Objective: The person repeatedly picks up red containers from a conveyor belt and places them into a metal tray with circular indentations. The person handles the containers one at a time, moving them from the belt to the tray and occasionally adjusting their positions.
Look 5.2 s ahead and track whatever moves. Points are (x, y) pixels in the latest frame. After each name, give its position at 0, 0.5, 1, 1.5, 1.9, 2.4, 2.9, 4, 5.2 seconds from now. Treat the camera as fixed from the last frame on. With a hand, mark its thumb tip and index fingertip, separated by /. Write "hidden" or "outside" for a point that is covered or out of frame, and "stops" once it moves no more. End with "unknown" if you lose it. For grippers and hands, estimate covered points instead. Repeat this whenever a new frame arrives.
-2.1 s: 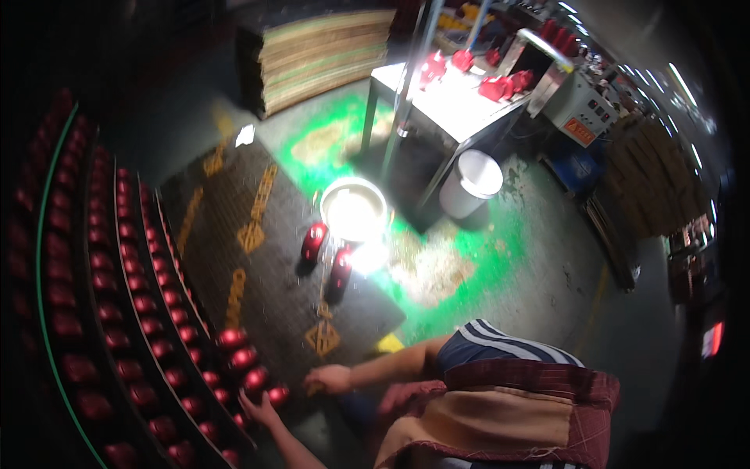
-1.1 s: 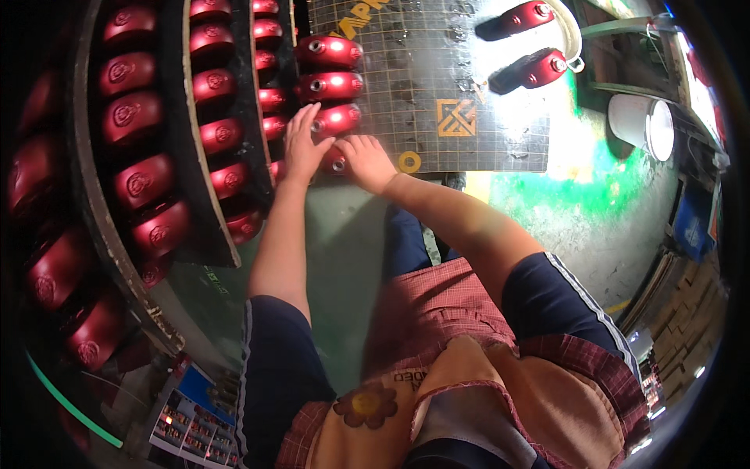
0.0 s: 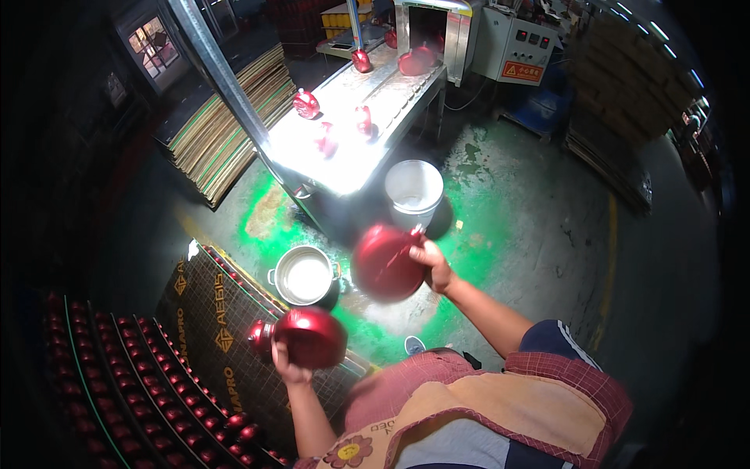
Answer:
round red bottle: (389, 263) (433, 145) (433, 144) (435, 128) (402, 78) (414, 74) (414, 74) (414, 74) hidden
round red bottle: (311, 338) (384, 168) (381, 136) (394, 129) (383, 83) (405, 91) (381, 59) (398, 67) (456, 14)
round red bottle: (363, 120) (363, 120) (363, 120) (363, 120) (363, 120) (394, 79) (402, 64) (402, 64) hidden
round red bottle: (325, 140) (325, 140) (325, 140) (325, 140) (325, 140) (325, 140) (386, 87) (410, 64) hidden
round red bottle: (361, 60) (361, 60) (361, 60) (361, 60) (361, 60) (361, 60) (361, 60) (361, 60) (420, 48)
left hand: (277, 343)/(282, 319) (376, 164)/(400, 161) (383, 146)/(403, 143) (388, 154)/(403, 152) (358, 125)/(356, 131) (390, 127)/(398, 127) (383, 80)/(368, 78) (415, 86)/(414, 87) (434, 72)/(433, 74)
right hand: (410, 249)/(398, 234) (445, 133)/(423, 136) (434, 122)/(411, 122) (432, 95)/(424, 104) (401, 63)/(411, 57) (397, 70)/(394, 59) (389, 82)/(392, 73) (396, 76)/(402, 68) (419, 50)/(418, 48)

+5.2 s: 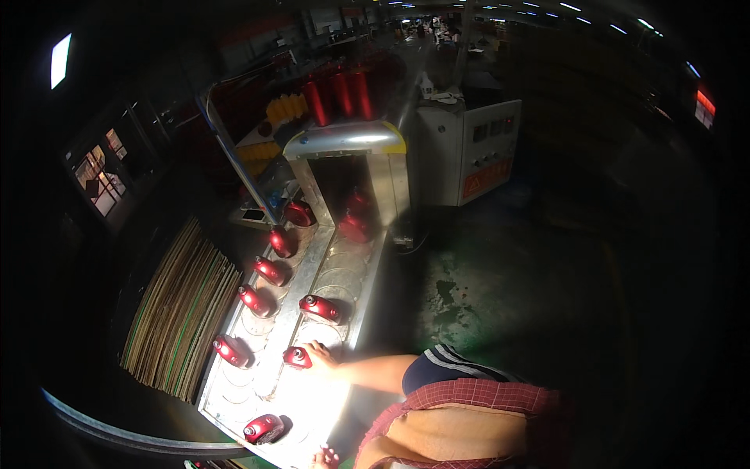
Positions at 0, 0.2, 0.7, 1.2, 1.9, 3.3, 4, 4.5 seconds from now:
round red bottle: hidden hidden hidden outside outside outside outside (327, 418)
round red bottle: (299, 356) (311, 332) (319, 285) (319, 325) hidden hidden hidden hidden
left hand: (325, 440)/(325, 438) (343, 438)/(342, 436) (417, 451)/(416, 450) outside outside outside outside outside
right hand: (299, 369)/(299, 340) (309, 350)/(309, 321) (326, 301)/(326, 277) (336, 400)/(324, 390) outside outside (241, 458)/outside (327, 394)/(315, 395)

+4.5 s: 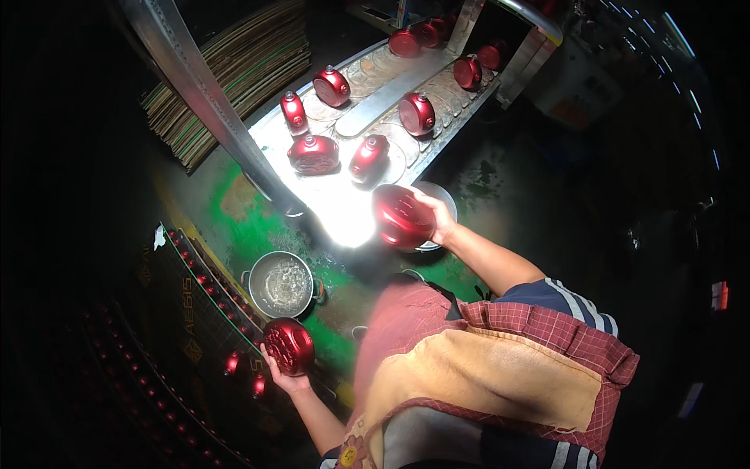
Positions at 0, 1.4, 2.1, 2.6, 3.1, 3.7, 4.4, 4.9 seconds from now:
round red bottle: (288, 346) (454, 66) (473, 49) (462, 67) hidden hidden hidden hidden
round red bottle: (403, 217) (457, 71) (471, 60) (471, 60) hidden hidden hidden hidden
round red bottle: (232, 363) (232, 363) (232, 363) (232, 363) (270, 316) (273, 295) (278, 170) (325, 154)
round red bottle: (259, 385) (259, 385) (259, 385) (259, 385) (305, 336) (311, 340) (255, 276) (269, 265)
left hand: (271, 357)/(263, 339) (445, 80)/(434, 66) (463, 79)/(458, 71) (404, 257)/(395, 255) (321, 349)/(291, 356) (317, 345)/(296, 348) (270, 256)/(269, 239) (283, 250)/(285, 228)
right hand: (417, 192)/(397, 192) (451, 80)/(458, 68) (488, 99)/(488, 89) (423, 176)/(410, 166) (291, 305)/(261, 299) (266, 298)/(260, 287) (278, 173)/(260, 193) (332, 143)/(316, 156)

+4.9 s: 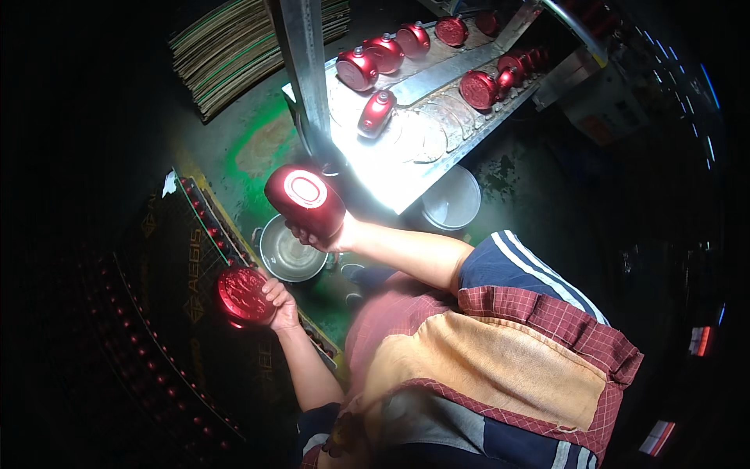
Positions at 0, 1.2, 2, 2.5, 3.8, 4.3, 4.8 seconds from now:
round red bottle: (305, 203) (505, 77) (518, 68) (518, 68) hidden hidden hidden
round red bottle: (246, 295) (472, 94) (490, 78) (510, 71) hidden hidden hidden
round red bottle: hidden (438, 115) (438, 115) (492, 76) hidden hidden hidden
round red bottle: hidden (397, 104) (437, 113) (472, 94) hidden hidden hidden
large black board with orange lettering: (199, 311) (199, 311) (199, 311) (199, 311) (199, 311) (240, 297) (248, 302)
left hand: (259, 289)/(261, 269) (484, 104)/(461, 83) (447, 115)/(441, 101) (479, 93)/(468, 84) (371, 408)/(372, 412) (351, 407)/(355, 409) (348, 410)/(346, 403)
right hand: (313, 192)/(292, 210) (493, 93)/(503, 77) (492, 76)/(501, 61) (486, 87)/(492, 74) (318, 214)/(308, 209) (293, 216)/(292, 212) (281, 214)/(282, 218)

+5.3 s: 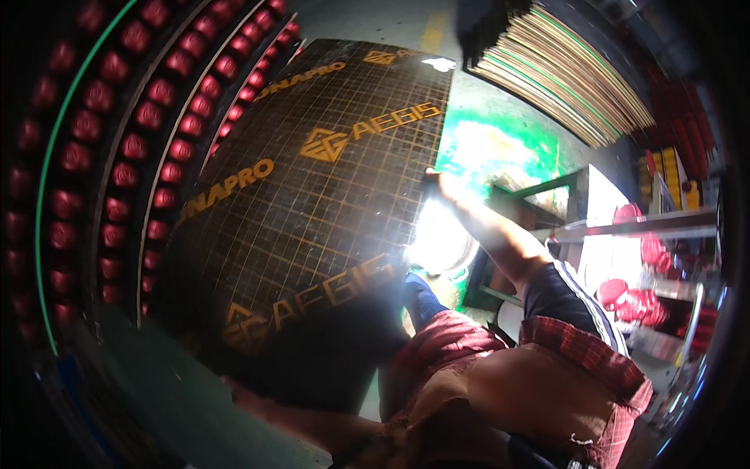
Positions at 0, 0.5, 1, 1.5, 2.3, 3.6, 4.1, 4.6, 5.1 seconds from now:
large black board with orange lettering: (311, 193) (381, 179) (419, 129) (417, 138) (441, 131) (530, 50) (588, 85) (677, 82) hidden
left hand: (223, 376)/(215, 378) (161, 359)/(146, 352) (148, 165)/(134, 174) (157, 128)/(153, 143) (175, 131)/(155, 133) outside (315, 36)/(294, 48) (438, 58)/(426, 73) (494, 57)/(485, 73)
right hand: (435, 175)/(431, 182) (474, 212)/(465, 220) (506, 194)/(492, 200) (510, 187)/(497, 188) (528, 169)/(517, 176) (562, 81)/(556, 82) (627, 128)/(623, 124) (714, 152)/(713, 155) unknown

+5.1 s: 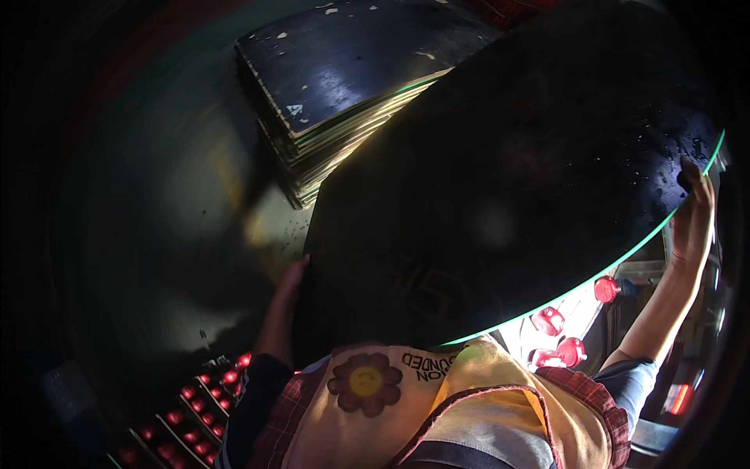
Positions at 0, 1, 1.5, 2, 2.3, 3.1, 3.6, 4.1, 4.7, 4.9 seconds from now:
large black board with orange lettering: (498, 188) (376, 66) (347, 89) (353, 90) (345, 92) (219, 302) hidden hidden hidden hidden
round red bottle: hidden hidden hidden hidden hidden (313, 429) (313, 429) (312, 429) outside outside
round red bottle: hidden hidden hidden hidden hidden (305, 413) (305, 413) (301, 408) (301, 451) outside
left hand: (309, 255)/(315, 262) (198, 187)/(195, 195) (262, 220)/(255, 224) (272, 213)/(258, 207) (275, 217)/(256, 210) (330, 444)/(324, 444) (319, 416)/(308, 420) (316, 417)/(312, 425) outside outside
right hand: (694, 170)/(683, 154) (627, 84)/(607, 73) (456, 196)/(448, 205) (455, 189)/(442, 188) (461, 191)/(446, 193) (298, 396)/(288, 395) (324, 409)/(311, 413) (315, 408)/(300, 409) (286, 445)/(281, 440) outside

